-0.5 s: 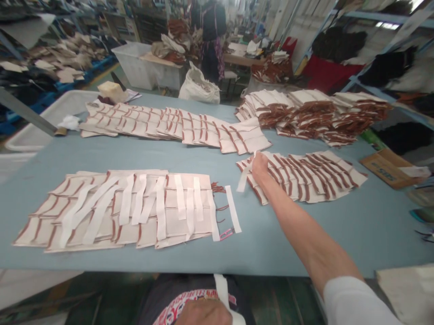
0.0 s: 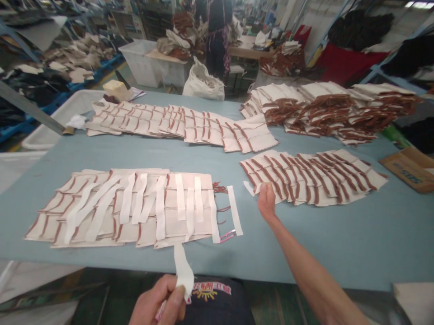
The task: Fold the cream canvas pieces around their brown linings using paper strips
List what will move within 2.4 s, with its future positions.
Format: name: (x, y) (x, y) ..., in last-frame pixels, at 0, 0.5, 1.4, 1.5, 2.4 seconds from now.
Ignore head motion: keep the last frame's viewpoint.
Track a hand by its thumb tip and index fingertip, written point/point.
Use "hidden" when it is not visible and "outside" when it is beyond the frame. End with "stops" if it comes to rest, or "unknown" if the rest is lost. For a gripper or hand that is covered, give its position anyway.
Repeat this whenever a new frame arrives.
white paper strip: hidden (183, 271) outside outside outside
white paper strip: (250, 189) (253, 218) stops
right hand: (256, 184)/(259, 181) (269, 233)/(271, 228) outside outside outside

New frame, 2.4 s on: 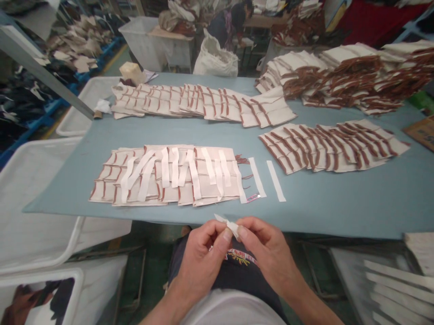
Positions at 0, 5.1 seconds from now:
white paper strip: (229, 226) (316, 206)
left hand: (230, 231)/(231, 248) (318, 211)/(306, 224)
right hand: (236, 226)/(233, 238) (347, 169)/(346, 171)

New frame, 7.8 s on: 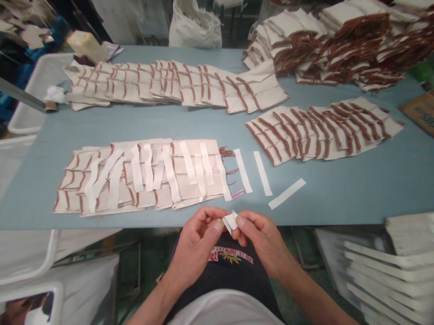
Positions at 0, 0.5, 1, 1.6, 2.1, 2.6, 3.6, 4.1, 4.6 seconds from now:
white paper strip: (231, 221) (225, 214) (215, 219) (223, 217) (222, 206) (225, 207) (265, 230) (236, 211) (231, 215)
white paper strip: hidden hidden (240, 222) (289, 218) (331, 205) (341, 208) (371, 218) (362, 207) (342, 199)
left hand: (223, 219)/(227, 219) (235, 222)/(234, 207) (216, 213)/(221, 218) (206, 208)/(207, 215) (209, 208)/(210, 216) (222, 213)/(220, 223) (275, 225)/(278, 229) (225, 211)/(224, 216) (211, 219)/(204, 213)
right hand: (233, 218)/(234, 235) (232, 214)/(228, 225) (244, 223)/(238, 233) (325, 209)/(317, 208) (365, 207)/(357, 208) unknown

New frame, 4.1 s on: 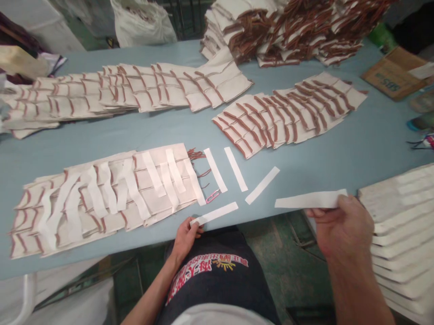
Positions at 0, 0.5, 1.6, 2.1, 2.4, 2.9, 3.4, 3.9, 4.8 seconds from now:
white paper strip: (312, 200) (300, 190) (284, 197) hidden hidden hidden hidden hidden hidden
left hand: (200, 219)/(201, 224) (184, 232)/(180, 225) (177, 230)/(175, 227) (137, 257)/(145, 256) (82, 292)/(92, 288) outside/(7, 260) (10, 232)/(24, 228) outside outside/(8, 224)
right hand: (331, 199)/(333, 203) (343, 182)/(339, 189) (273, 208)/(273, 203) unknown

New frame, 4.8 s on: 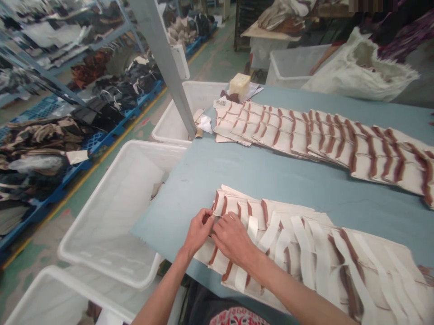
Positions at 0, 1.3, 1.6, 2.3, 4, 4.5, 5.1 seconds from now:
cream canvas piece with brown lining: (216, 217) (210, 226) (190, 196) (70, 253) outside outside outside
left hand: (215, 216)/(216, 217) (221, 205)/(219, 201) (174, 193)/(171, 190) (52, 233)/(44, 232) unknown
right hand: (213, 234)/(215, 232) (228, 213)/(233, 210) (232, 213)/(234, 209) (230, 206)/(232, 196) unknown

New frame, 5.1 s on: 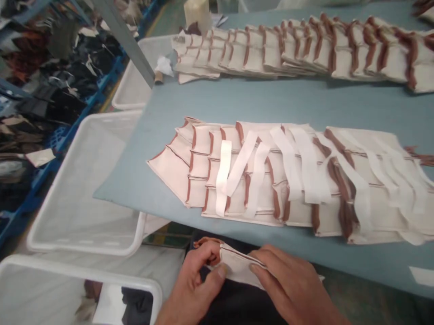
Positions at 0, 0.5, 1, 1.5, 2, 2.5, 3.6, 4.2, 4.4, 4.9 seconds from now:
cream canvas piece with brown lining: (237, 264) (261, 292) outside hidden outside outside outside outside outside hidden
left hand: (224, 263)/(226, 267) (244, 298)/(249, 296) outside unknown
right hand: (256, 263)/(250, 268) (281, 299)/(271, 297) outside unknown

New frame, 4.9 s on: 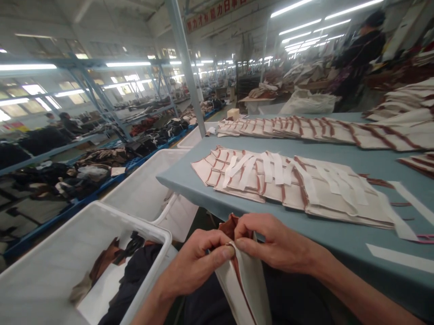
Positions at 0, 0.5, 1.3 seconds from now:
cream canvas piece with brown lining: (243, 280) (233, 265) (229, 250)
left hand: (236, 246)/(233, 266) (235, 240)/(232, 259) (224, 219)/(223, 240)
right hand: (236, 240)/(242, 250) (237, 232)/(244, 245) (225, 225)/(236, 236)

